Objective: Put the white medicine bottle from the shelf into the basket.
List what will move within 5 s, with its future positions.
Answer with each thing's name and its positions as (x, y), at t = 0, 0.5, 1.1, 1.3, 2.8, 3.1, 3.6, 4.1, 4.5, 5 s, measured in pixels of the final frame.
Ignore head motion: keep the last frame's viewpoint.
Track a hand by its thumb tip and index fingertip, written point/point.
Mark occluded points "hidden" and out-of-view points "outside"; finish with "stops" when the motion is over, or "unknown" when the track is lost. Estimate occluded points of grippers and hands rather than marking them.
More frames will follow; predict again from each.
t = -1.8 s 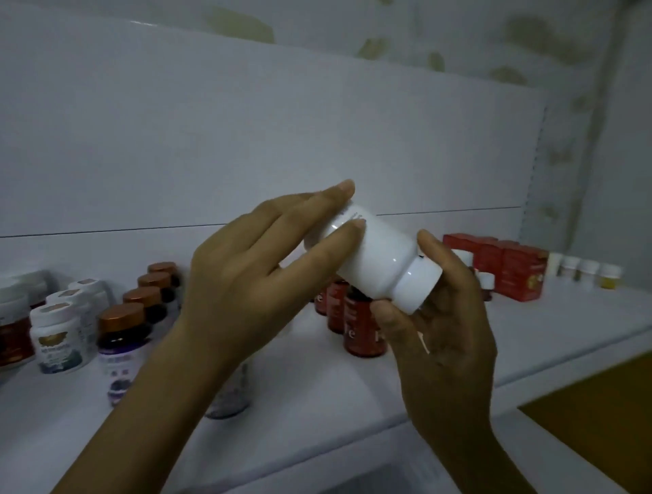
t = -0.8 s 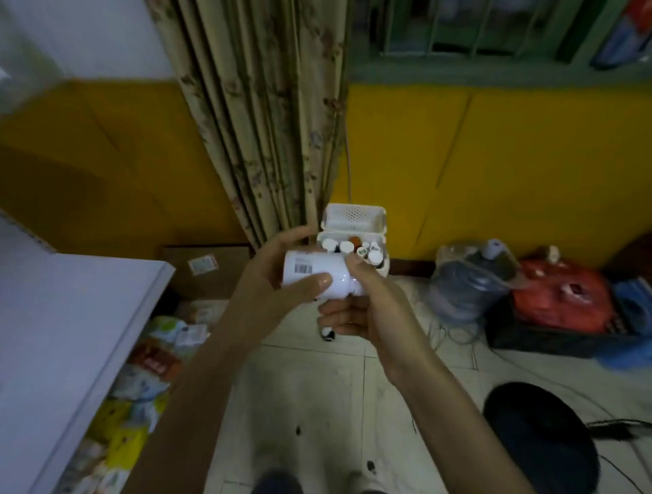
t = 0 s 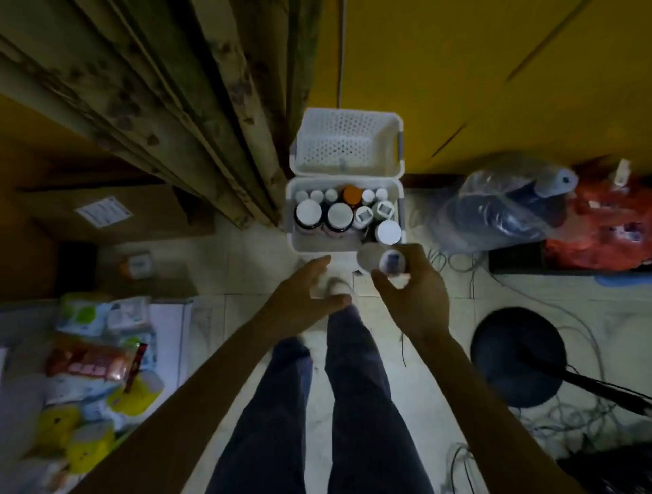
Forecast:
small white medicine bottle with blue label: (381, 260) (359, 231) (354, 241) (355, 240) hidden hidden hidden hidden hidden hidden
left hand: (354, 294)/(330, 254) (365, 259)/(346, 232) (368, 252)/(351, 229) (367, 249)/(352, 227) unknown
right hand: (372, 270)/(389, 256) (353, 240)/(364, 222) (356, 249)/(357, 232) (353, 248)/(358, 228) unknown

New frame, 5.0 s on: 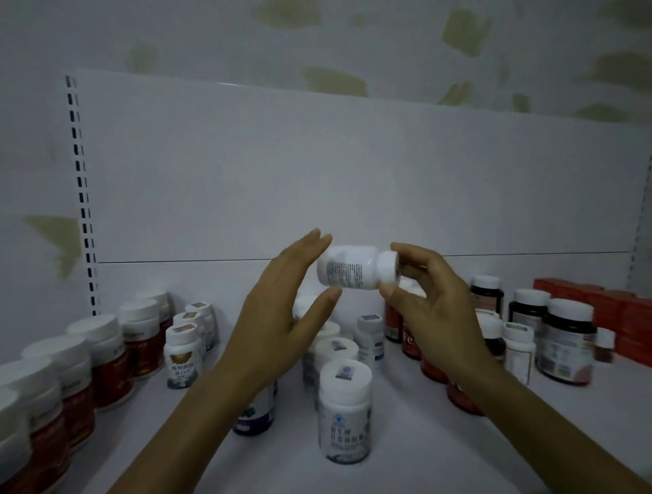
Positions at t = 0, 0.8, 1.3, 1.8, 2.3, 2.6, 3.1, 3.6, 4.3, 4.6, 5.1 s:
small white medicine bottle with blue label: (358, 267) (335, 286) (336, 298) (335, 302) (328, 293) (321, 300) (325, 295) (321, 298) (353, 306) (350, 306) (351, 284)
left hand: (336, 289)/(328, 233) (323, 306)/(300, 259) (326, 306)/(304, 261) (328, 316)/(302, 271) (318, 307)/(299, 261) (308, 293)/(293, 286) (312, 301)/(293, 268) (301, 288)/(321, 296) (355, 336)/(339, 270) (350, 333)/(322, 269) (329, 321)/(324, 307)
right hand: (382, 285)/(392, 249) (373, 272)/(346, 246) (352, 305)/(339, 271) (356, 285)/(334, 271) (347, 290)/(341, 266) (355, 271)/(333, 275) (347, 281)/(336, 263) (337, 239)/(337, 275) (371, 329)/(373, 264) (392, 300)/(372, 268) (349, 277)/(354, 264)

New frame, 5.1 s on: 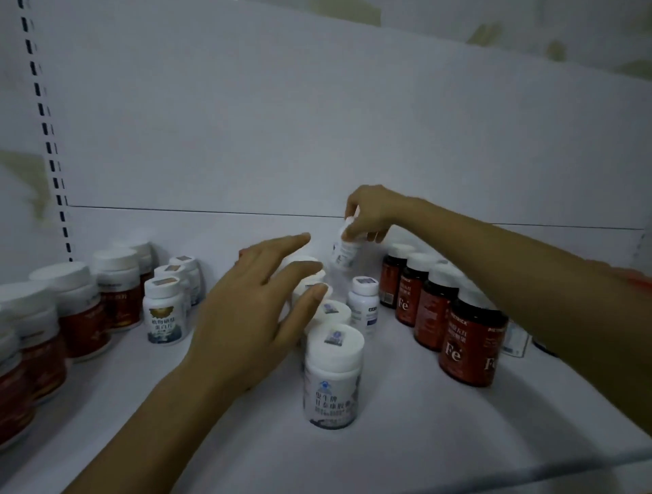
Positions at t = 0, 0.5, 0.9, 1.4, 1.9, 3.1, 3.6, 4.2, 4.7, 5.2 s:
small white medicine bottle with blue label: (347, 244) (341, 283) (344, 277) (344, 277) (344, 277) (344, 277) hidden hidden hidden hidden
wide white medicine bottle with gray label: (333, 376) (333, 376) (333, 376) (348, 361) (343, 374) (343, 385) stops
wide white medicine bottle with gray label: (328, 321) (328, 321) (328, 321) (328, 321) (328, 321) (328, 321) (323, 323) (364, 245) (347, 241) (358, 262)
left hand: (320, 282)/(316, 266) (314, 288)/(311, 266) (318, 277)/(319, 267) (343, 418)/(320, 347) (334, 407)/(312, 347) (361, 443)/(329, 392) (348, 432)/(308, 342) (330, 263)/(313, 224) (304, 263)/(294, 240) (324, 276)/(314, 219)
right hand: (346, 238)/(352, 224) (332, 267)/(347, 259) (378, 313)/(391, 294) (350, 380)/(362, 329) (370, 381)/(359, 340) (333, 395)/(361, 332) (294, 316)/(337, 284) (384, 255)/(377, 206) (353, 279)/(359, 220) (362, 293)/(378, 220)

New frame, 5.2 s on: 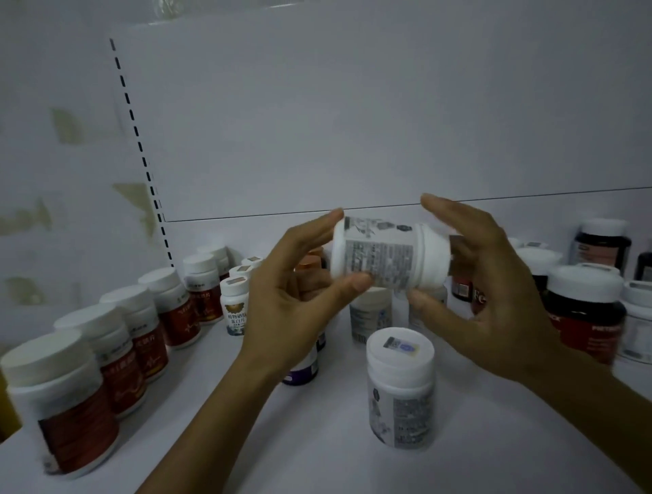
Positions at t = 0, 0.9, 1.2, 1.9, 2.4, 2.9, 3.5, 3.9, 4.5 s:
wide white medicine bottle with gray label: (390, 254) (395, 252) (390, 319) (382, 323) stops
wide white medicine bottle with gray label: (371, 313) (371, 313) (373, 305) (378, 289) (361, 264) (376, 268) (368, 274) (367, 270) (375, 292)
left hand: (363, 270)/(348, 210) (363, 298)/(346, 254) (404, 363)/(389, 329) (387, 348)/(377, 317) (343, 294)/(310, 225) (360, 305)/(314, 226) (349, 300)/(327, 246) (349, 299)/(327, 241) (370, 329)/(375, 315)
right hand: (409, 287)/(420, 204) (411, 221)/(424, 206) (360, 293)/(376, 282) (353, 285)/(374, 269) (413, 269)/(418, 241) (420, 273)/(405, 222) (410, 268)/(396, 218) (399, 257)/(405, 211) (352, 296)/(371, 276)

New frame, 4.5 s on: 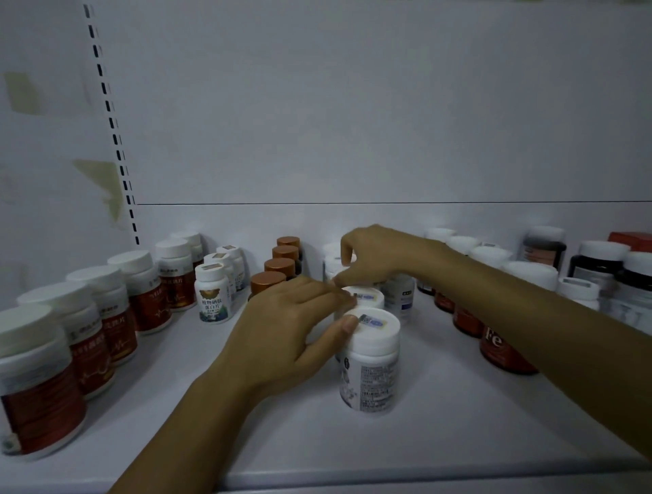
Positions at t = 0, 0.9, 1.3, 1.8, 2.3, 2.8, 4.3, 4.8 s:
wide white medicine bottle with gray label: hidden (347, 210) (356, 242) (369, 254) (359, 249) (364, 234) (333, 264) hidden
wide white medicine bottle with gray label: hidden (330, 254) hidden hidden hidden hidden (334, 249) (341, 242)
left hand: (349, 308)/(351, 299) (317, 267)/(311, 225) (330, 276)/(311, 214) (347, 296)/(325, 239) (333, 280)/(312, 222) (330, 274)/(299, 212) (298, 270)/(295, 256) (322, 268)/(292, 210)
right hand: (329, 284)/(347, 267) (363, 189)/(382, 193) (409, 243)/(383, 220) (412, 241)/(393, 210) (406, 265)/(385, 209) (391, 248)/(401, 202) (316, 228)/(334, 218) (375, 242)/(374, 195)

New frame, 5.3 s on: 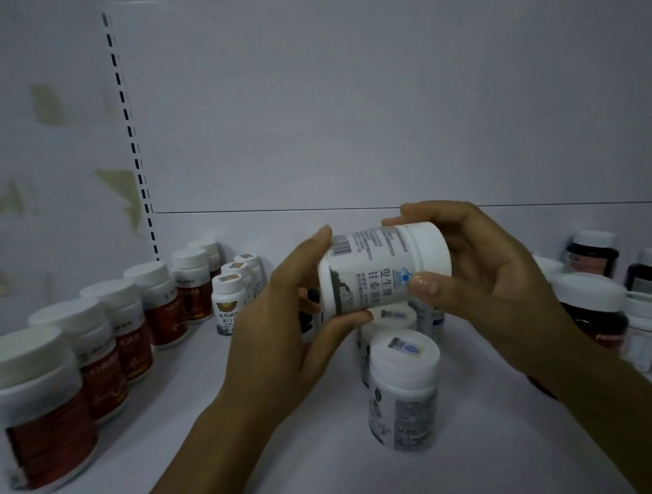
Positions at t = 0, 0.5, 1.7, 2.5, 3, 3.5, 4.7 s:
right hand: (417, 276)/(403, 214) (391, 302)/(385, 221) unknown

